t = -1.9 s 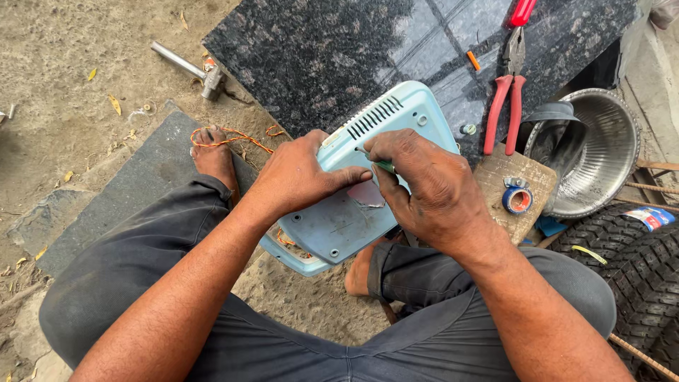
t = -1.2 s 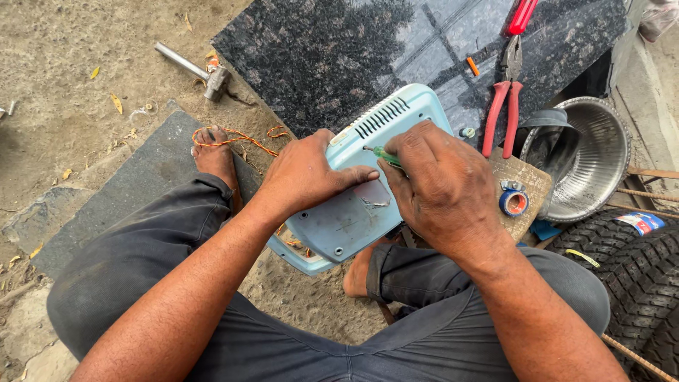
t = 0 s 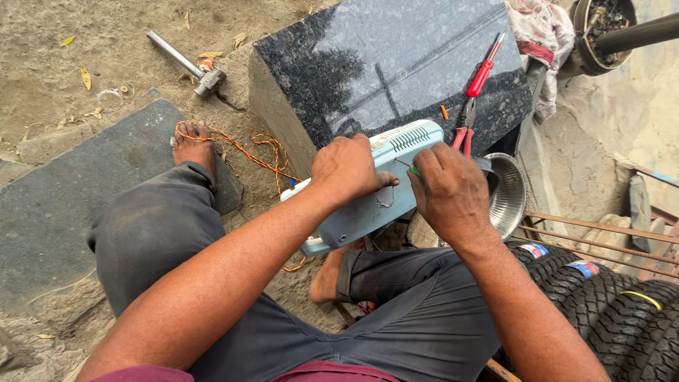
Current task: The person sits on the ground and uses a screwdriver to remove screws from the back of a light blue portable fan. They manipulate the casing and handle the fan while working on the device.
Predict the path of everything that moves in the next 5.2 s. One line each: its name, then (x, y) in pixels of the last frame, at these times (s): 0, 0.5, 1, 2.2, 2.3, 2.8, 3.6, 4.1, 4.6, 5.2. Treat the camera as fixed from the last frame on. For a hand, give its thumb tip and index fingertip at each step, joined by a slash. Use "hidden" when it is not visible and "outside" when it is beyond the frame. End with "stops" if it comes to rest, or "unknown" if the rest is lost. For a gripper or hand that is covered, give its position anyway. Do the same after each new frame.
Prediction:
light blue portable fan: (366, 186) (367, 194) (370, 200) (371, 199) (373, 200) (368, 196) (380, 181) (378, 184) (372, 189) (375, 194)
green tester screwdriver: (413, 170) (405, 179) (409, 183) (410, 189) (410, 188) (414, 191) (430, 178) (414, 180) (407, 183) (416, 191)
left hand: (396, 183)/(358, 153) (392, 189)/(352, 156) (389, 197)/(353, 164) (394, 204)/(356, 167) (395, 206)/(358, 167) (381, 194)/(347, 161) (384, 173)/(357, 160) (379, 179)/(359, 160) (373, 180)/(350, 163) (381, 188)/(353, 168)
right hand: (408, 175)/(421, 167) (400, 184)/(414, 177) (402, 186)/(420, 185) (407, 195)/(417, 195) (409, 192)/(421, 197) (409, 197)/(417, 184) (420, 182)/(443, 173) (406, 183)/(422, 177) (399, 186)/(414, 183) (408, 190)/(424, 197)

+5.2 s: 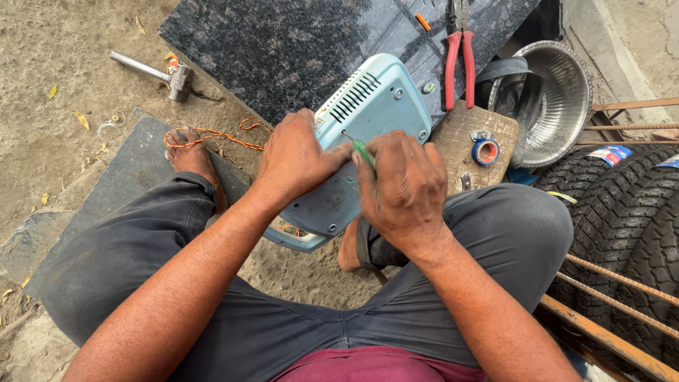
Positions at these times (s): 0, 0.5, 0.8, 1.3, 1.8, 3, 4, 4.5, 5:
light blue portable fan: (346, 157) (346, 161) (347, 162) (343, 166) (351, 168) (363, 174) stops
green tester screwdriver: (362, 151) (370, 156) (375, 160) (370, 167) (380, 179) (390, 175) (398, 188) (404, 194) (403, 194)
left hand: (348, 148)/(312, 134) (350, 154)/(312, 136) (354, 155)/(315, 137) (353, 157)/(311, 135) (365, 170)/(319, 135) (374, 186)/(335, 136) (376, 190)/(341, 141) stops
right hand: (352, 152)/(374, 155) (358, 158)/(380, 158) (366, 164)/(384, 158) (361, 170)/(380, 171) (378, 186)/(394, 184) (392, 179)/(404, 183) (391, 189)/(402, 182) (394, 182)/(403, 182) (395, 187)/(405, 190)

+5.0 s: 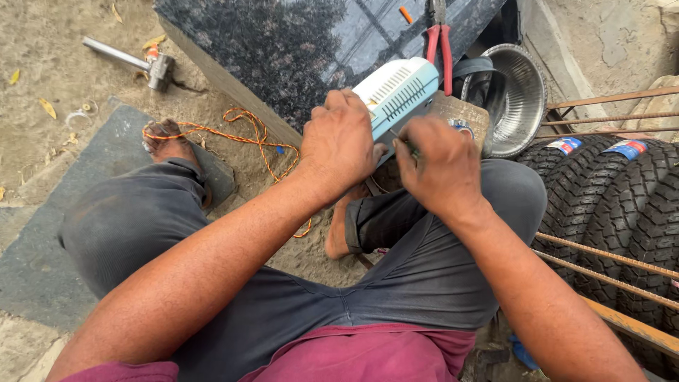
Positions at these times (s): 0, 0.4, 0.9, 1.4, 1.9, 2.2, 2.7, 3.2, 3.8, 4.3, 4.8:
green tester screwdriver: (406, 147) (407, 150) (410, 144) (399, 124) (400, 128) hidden hidden hidden hidden (405, 130) (407, 115)
left hand: (380, 153)/(344, 103) (381, 150)/(345, 101) (384, 148)/(344, 98) (380, 132)/(347, 86) (378, 133)/(339, 83) (378, 135)/(340, 88) (377, 138)/(340, 89) (376, 137)/(339, 86) stops
right hand: (399, 142)/(408, 143) (394, 143)/(404, 135) (400, 139)/(406, 133) (396, 130)/(404, 124) (391, 128)/(399, 120) (393, 119)/(398, 119) (395, 126)/(395, 120) (394, 129)/(396, 126) (393, 128)/(395, 121) (394, 129)/(402, 123) (394, 115)/(397, 114)

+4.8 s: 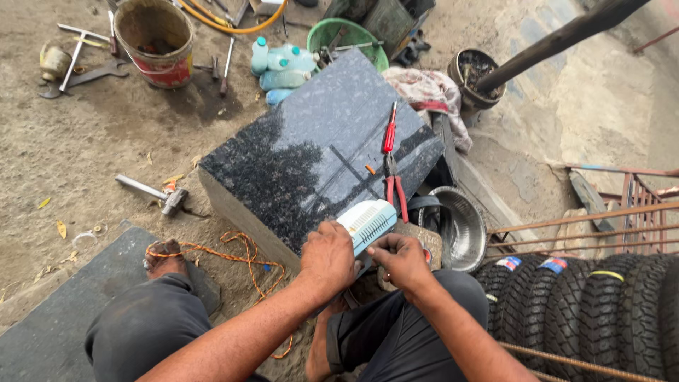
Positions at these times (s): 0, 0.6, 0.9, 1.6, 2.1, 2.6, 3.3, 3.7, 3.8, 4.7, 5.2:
light blue portable fan: (347, 258) (339, 263) (328, 246) (333, 215) stops
green tester screwdriver: (378, 249) (366, 245) (400, 221) (398, 202) (400, 189) (389, 188) (375, 188) (370, 184) (371, 183) (368, 186) (367, 187)
left hand: (358, 266)/(329, 227) (353, 259)/(325, 230) (336, 232)/(308, 215) (389, 229)/(382, 225) (370, 186)/(371, 183) (368, 186)/(369, 179) (360, 172)/(362, 168) (358, 165)/(361, 163) (361, 165)/(364, 164) (361, 163)/(373, 166) (357, 157)/(367, 163)
right hand: (368, 249)/(370, 248) (366, 249)/(372, 242) (391, 193)/(380, 196) (410, 180)/(397, 179) (410, 194)/(409, 186) (411, 190)/(404, 195) (378, 206)/(384, 198) (368, 206)/(376, 202) (368, 205)/(376, 202) (366, 206)/(372, 204) (365, 207)/(368, 200)

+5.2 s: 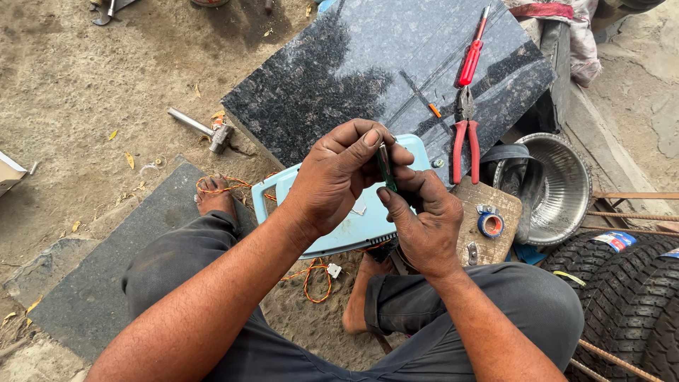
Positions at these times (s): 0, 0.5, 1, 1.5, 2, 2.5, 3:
light blue portable fan: (347, 197) (347, 197) (347, 197) (347, 197) (347, 197) (347, 197) (355, 178)
green tester screwdriver: (385, 170) (383, 168) (393, 168) (395, 179) (374, 174) (456, 115) (509, 76)
left hand: (370, 132)/(388, 137) (372, 135)/(379, 137) (381, 145)/(393, 142) (381, 150)/(392, 149) (359, 148)/(366, 154) (369, 132)/(377, 128) (337, 174)/(317, 125)
right hand: (383, 194)/(389, 184) (386, 191)/(387, 190) (396, 188)/(396, 191) (407, 183)/(389, 198) (387, 186)/(376, 196) (407, 177)/(407, 166) (488, 88)/(502, 89)

